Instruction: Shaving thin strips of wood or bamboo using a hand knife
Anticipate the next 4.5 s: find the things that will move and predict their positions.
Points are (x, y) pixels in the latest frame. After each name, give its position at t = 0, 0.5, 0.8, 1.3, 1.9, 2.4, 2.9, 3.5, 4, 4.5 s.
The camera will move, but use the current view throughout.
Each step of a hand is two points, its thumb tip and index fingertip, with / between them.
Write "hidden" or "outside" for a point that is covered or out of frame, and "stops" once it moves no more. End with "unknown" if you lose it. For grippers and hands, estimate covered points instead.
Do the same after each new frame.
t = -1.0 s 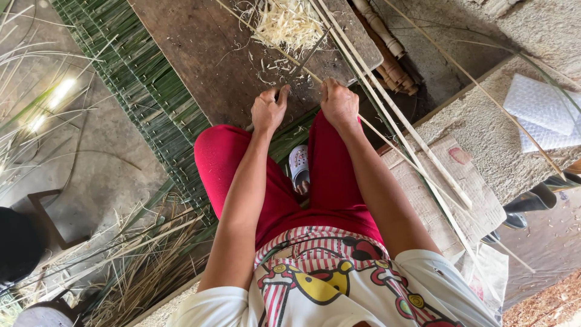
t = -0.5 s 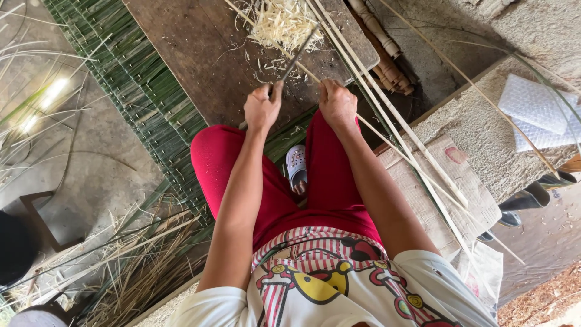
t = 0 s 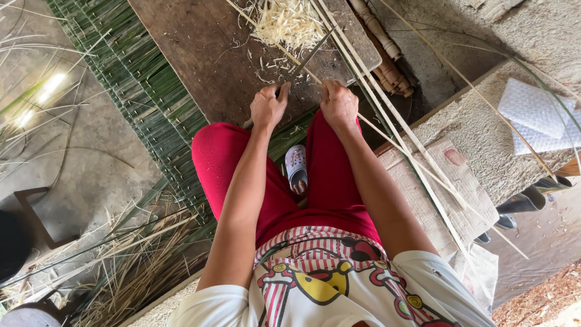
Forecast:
long-bladed hand knife: (298, 69) (294, 68) (281, 63) (278, 62) (305, 73) (275, 63) (302, 71) stops
left hand: (287, 83)/(283, 95) (285, 83)/(280, 94) (276, 77)/(275, 88) (273, 76)/(273, 94) (291, 89)/(284, 98) (270, 75)/(267, 90) (290, 88)/(288, 99) (288, 86)/(286, 95) (291, 88)/(287, 95) (288, 85)/(283, 92)

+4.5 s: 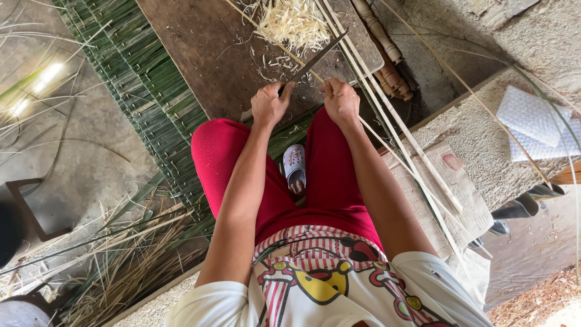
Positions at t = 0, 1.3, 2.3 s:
long-bladed hand knife: (303, 70) (305, 70) (290, 63)

